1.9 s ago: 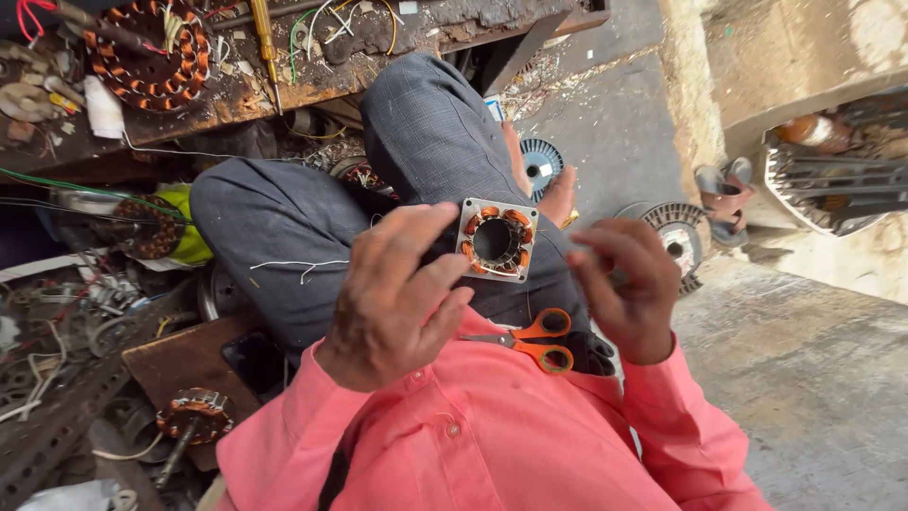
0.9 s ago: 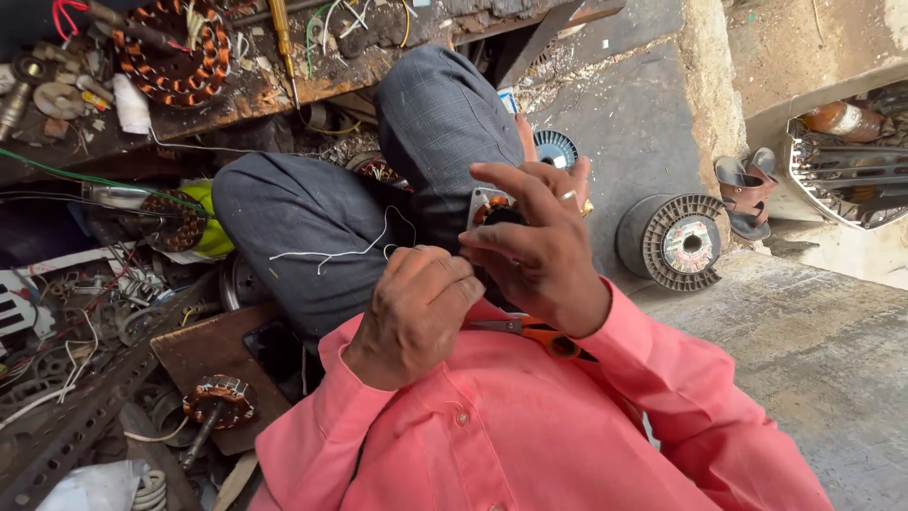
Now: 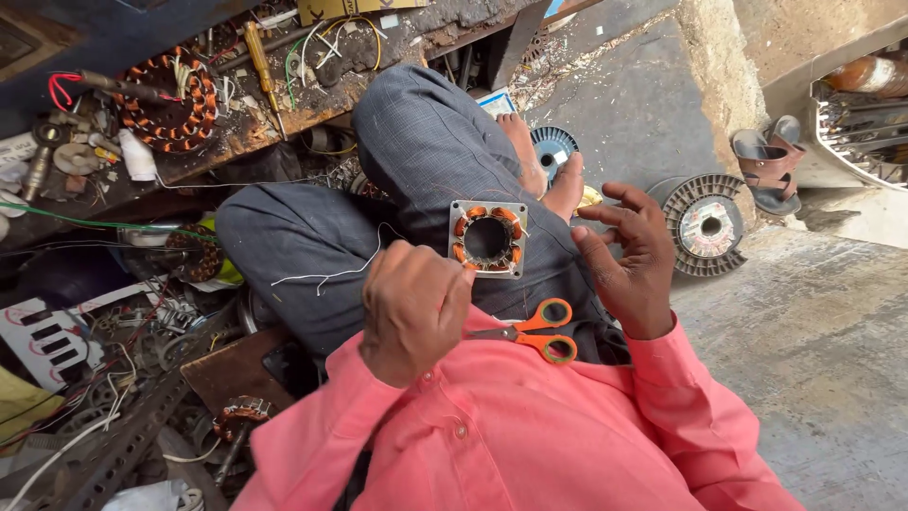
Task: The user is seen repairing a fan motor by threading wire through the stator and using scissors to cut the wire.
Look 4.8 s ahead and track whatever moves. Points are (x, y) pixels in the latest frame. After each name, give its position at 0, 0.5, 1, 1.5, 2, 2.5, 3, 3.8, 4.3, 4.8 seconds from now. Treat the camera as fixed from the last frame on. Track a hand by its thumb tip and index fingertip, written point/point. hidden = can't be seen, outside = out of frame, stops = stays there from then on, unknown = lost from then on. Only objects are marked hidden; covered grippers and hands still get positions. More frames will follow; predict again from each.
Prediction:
left hand: (462, 274)/(454, 277) (451, 285)/(460, 262) (470, 270)/(467, 266) (465, 318)/(447, 290) (434, 275)/(430, 268) (411, 268)/(404, 252) (467, 294)/(455, 280) (473, 284)/(455, 271) (428, 278)/(437, 256) (446, 285)/(431, 273)
right hand: (578, 234)/(587, 210) (581, 235)/(590, 212) (577, 239)/(583, 216) (532, 289)/(537, 283) (579, 259)/(562, 245) (591, 262)/(576, 247) (521, 272)/(524, 248) (485, 268)/(470, 260) (474, 275)/(477, 262) (475, 272)/(471, 266)

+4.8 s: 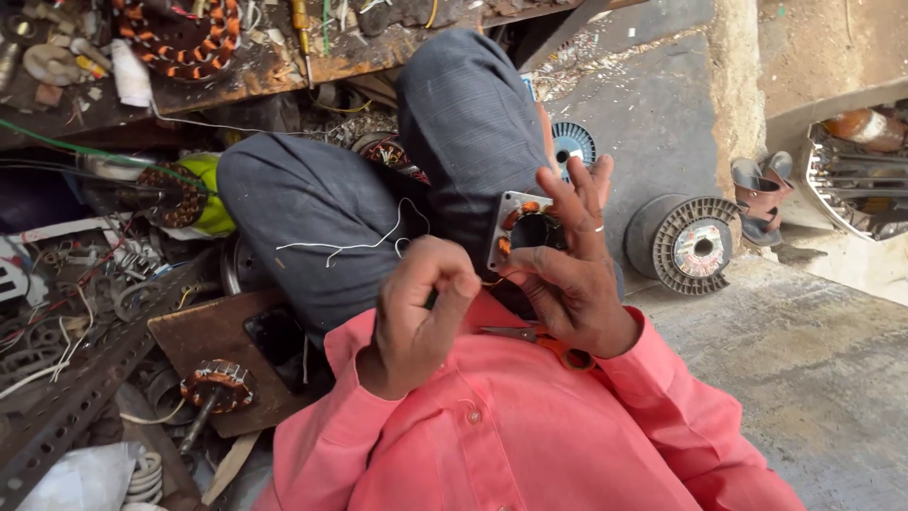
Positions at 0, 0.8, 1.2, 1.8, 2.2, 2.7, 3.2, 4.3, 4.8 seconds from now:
square motor stator with copper coils: (528, 231) (528, 231) (528, 231) (541, 240) (538, 247) stops
thin copper lead wire: (492, 281) (497, 293) (463, 269) stops
left hand: (484, 285)/(470, 270) (463, 239)/(449, 219) (408, 317)/(400, 302) (399, 298)/(391, 280) (430, 280)/(420, 248) (458, 243)/(453, 228) (511, 248)/(500, 202) (452, 268)/(460, 261) (381, 271)/(384, 255)
right hand: (508, 273)/(506, 267) (529, 288)/(532, 278) (664, 249)/(651, 228) (641, 229)/(630, 217) (612, 241)/(593, 234) (566, 268)/(585, 232) (555, 258)/(582, 234) (536, 217)/(532, 209) (663, 207)/(670, 185)

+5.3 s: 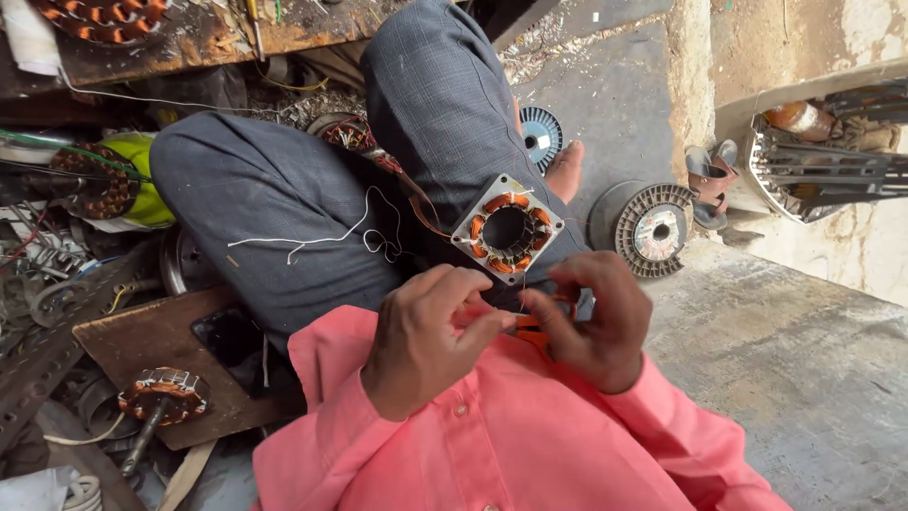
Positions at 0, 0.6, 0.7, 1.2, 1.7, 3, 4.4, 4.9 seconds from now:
thin copper lead wire: (522, 295) (520, 290) (523, 291) (523, 300) (518, 309) (506, 309) stops
left hand: (498, 307)/(482, 286) (498, 305)/(493, 292) (507, 311)/(504, 297) (487, 281)/(479, 268) (462, 261)/(460, 261) (328, 396)/(317, 399) outside (322, 36)/(323, 40)
right hand: (528, 294)/(550, 277) (554, 277)/(550, 270) (541, 287)/(533, 280) (533, 293)/(529, 295) (533, 292)/(530, 295) (560, 332)/(556, 313) (592, 304)/(592, 281) (593, 304)/(601, 272)

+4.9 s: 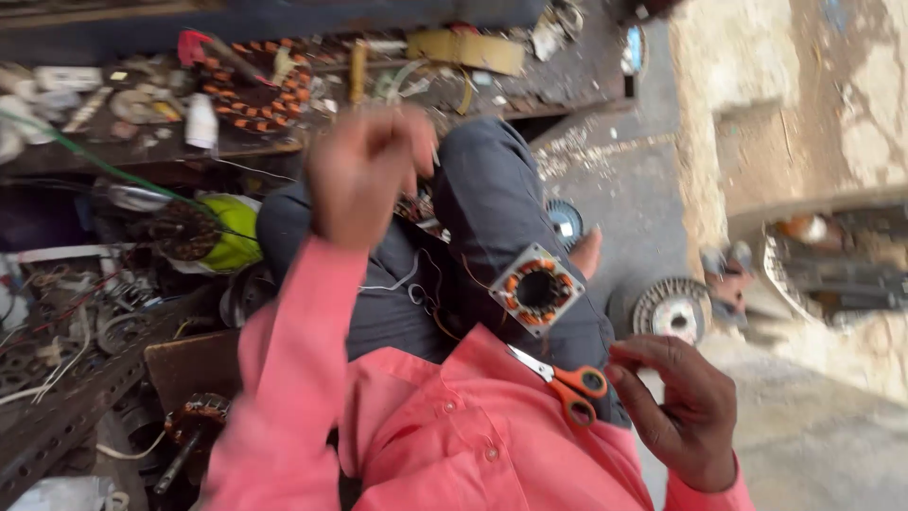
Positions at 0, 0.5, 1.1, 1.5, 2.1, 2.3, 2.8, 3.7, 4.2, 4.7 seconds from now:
thin copper lead wire: (544, 350) (544, 350) (544, 350) (557, 349) (573, 346) (574, 347) (570, 347) (564, 346) stops
small white insulation sleeve: hidden hidden (644, 354) (624, 346) (598, 336) (590, 332) (582, 336) (569, 343) stops
left hand: (420, 151)/(421, 155) (549, 441)/(539, 420) (484, 358)/(483, 342) (539, 389)/(547, 368) (555, 352)/(555, 344) (555, 353)/(554, 349) (556, 353)/(552, 354) (552, 356)/(536, 369) stops
right hand: (611, 375)/(618, 347) (556, 436)/(550, 419) (624, 359)/(637, 328) (538, 379)/(534, 359) (605, 336)/(604, 326) (594, 333)/(595, 320) (568, 361)/(571, 333) (587, 333)/(583, 321) stops

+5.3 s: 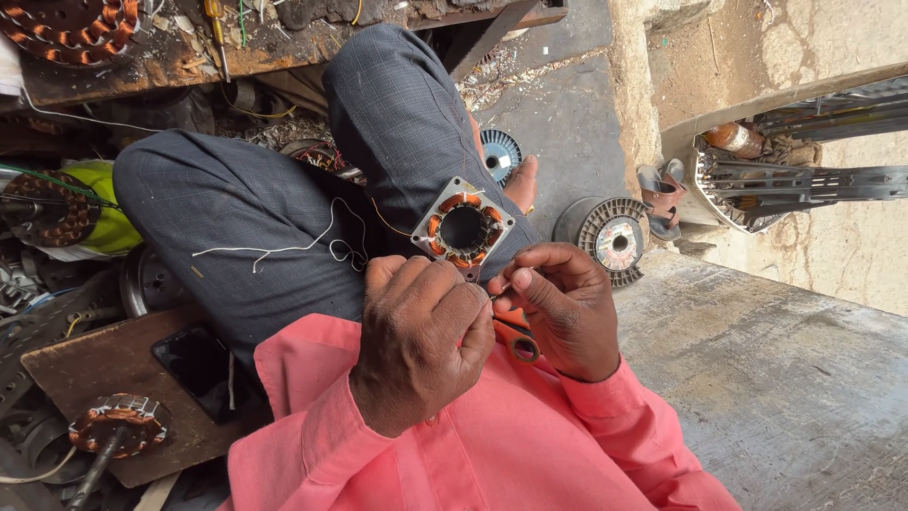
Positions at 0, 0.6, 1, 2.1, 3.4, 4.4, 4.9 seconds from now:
thin copper lead wire: (491, 298) (492, 290) hidden hidden (449, 289) hidden hidden
small white insulation sleeve: (504, 290) (502, 287) (493, 286) hidden (442, 271) hidden hidden
left hand: (488, 301)/(472, 318) (487, 295)/(478, 297) (481, 296)/(482, 283) (443, 305)/(441, 280) (445, 313)/(449, 303) (491, 278)/(471, 288) (535, 249)/(525, 236)
right hand: (525, 276)/(525, 262) (512, 290)/(512, 276) (512, 285)/(513, 269) (511, 312)/(513, 320) (481, 290)/(486, 287) (477, 302)/(479, 296) (488, 299)/(481, 297)

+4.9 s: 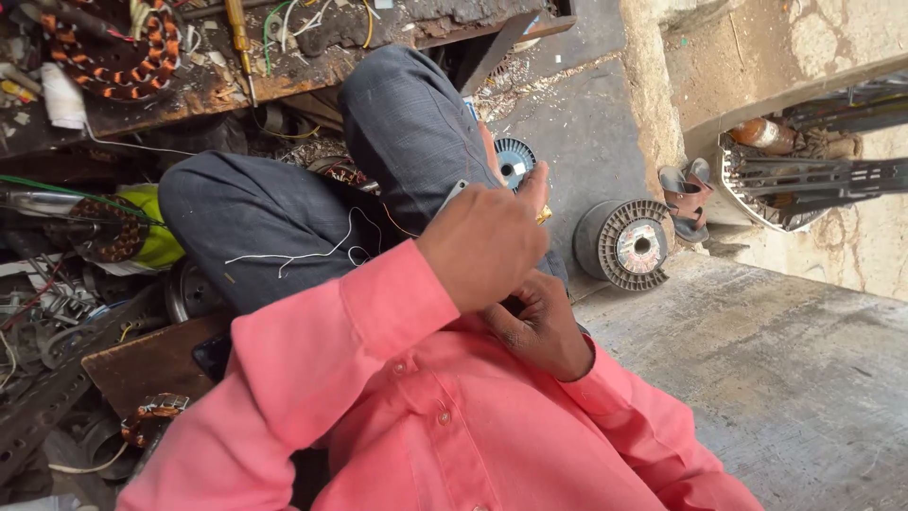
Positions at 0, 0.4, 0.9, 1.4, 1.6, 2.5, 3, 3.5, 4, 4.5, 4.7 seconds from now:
thin copper lead wire: hidden hidden (473, 286) (479, 294) (457, 294) (461, 295) (456, 295) (452, 295) (464, 294) stops
left hand: (520, 252)/(512, 240) (412, 288)/(410, 289) (457, 304)/(465, 287) (461, 318)/(465, 305) (450, 319)/(450, 310) (451, 307)/(453, 298) (422, 305)/(427, 298) (447, 302)/(448, 307) (442, 293)/(451, 293) (467, 294)/(476, 298) (461, 292)/(466, 294)
right hand: (482, 303)/(476, 302) (490, 306)/(491, 312) (493, 295)/(493, 291) (505, 300)/(500, 291) (481, 320)/(472, 305) (487, 295)/(485, 277) (474, 323)/(481, 294) (498, 304)/(479, 291) (458, 340)/(477, 298) (468, 314)/(472, 307) (474, 306)/(480, 304)

